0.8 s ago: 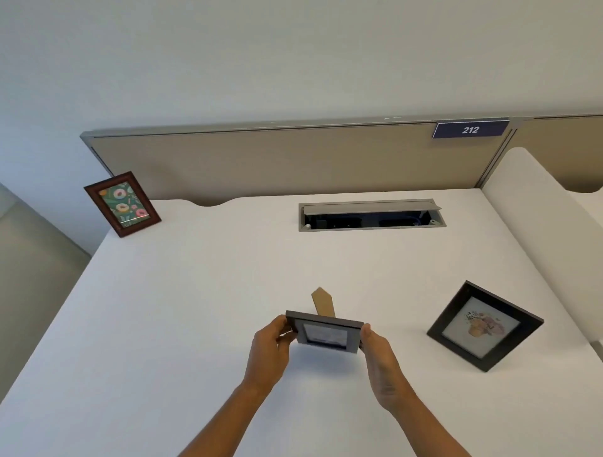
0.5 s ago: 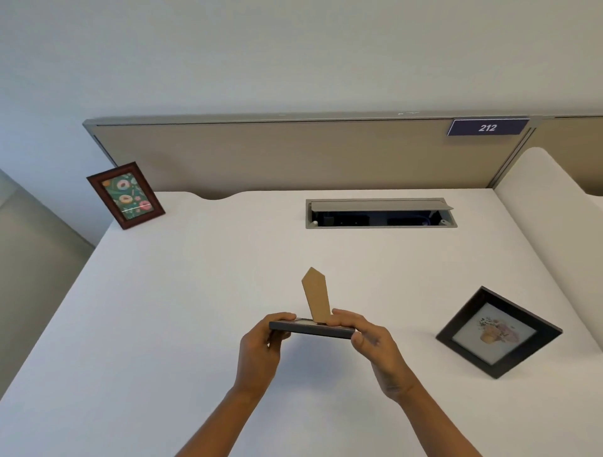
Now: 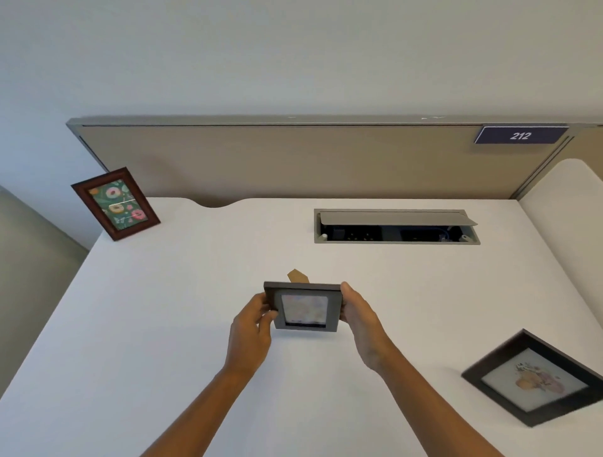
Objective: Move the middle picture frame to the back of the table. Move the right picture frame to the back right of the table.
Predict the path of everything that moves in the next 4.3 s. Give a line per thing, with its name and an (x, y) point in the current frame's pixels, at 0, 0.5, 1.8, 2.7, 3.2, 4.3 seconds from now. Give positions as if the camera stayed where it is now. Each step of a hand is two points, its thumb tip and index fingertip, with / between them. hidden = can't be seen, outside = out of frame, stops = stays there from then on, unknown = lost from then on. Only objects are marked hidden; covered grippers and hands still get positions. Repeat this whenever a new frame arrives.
black frame with colorful birthday picture: (304, 307) (290, 221) (288, 210) stops
left hand: (270, 310)/(276, 297) (266, 218)/(265, 208) (272, 220)/(258, 207) (331, 363)/(307, 323) (381, 435)/(350, 377) (502, 369)/(487, 336)
right hand: (341, 281)/(317, 288) (318, 186)/(301, 203) (316, 189)/(312, 203) (376, 360)/(389, 327) (455, 444)/(470, 404) outside/(582, 374)

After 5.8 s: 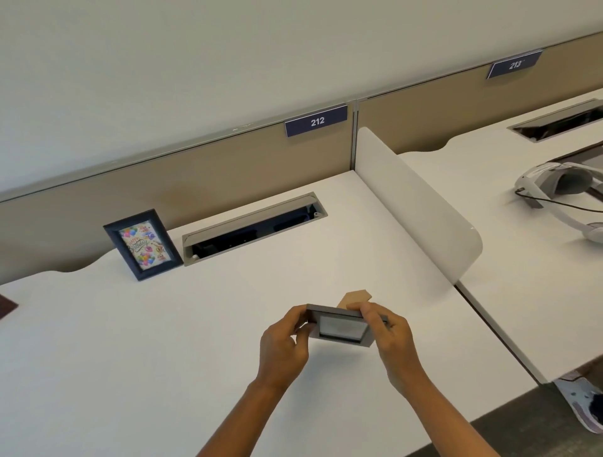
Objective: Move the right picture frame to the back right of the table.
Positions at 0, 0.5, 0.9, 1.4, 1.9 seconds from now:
black frame with flower pot picture: (343, 326) (346, 278) (350, 211) (347, 183) (345, 181)
left hand: (306, 325)/(313, 309) (317, 269)/(321, 257) (322, 208)/(329, 192) (326, 188)/(328, 167) (326, 186)/(328, 167)
right hand: (363, 305)/(347, 312) (366, 243)/(356, 262) (361, 177)/(360, 192) (354, 143)/(355, 160) (352, 141)/(351, 156)

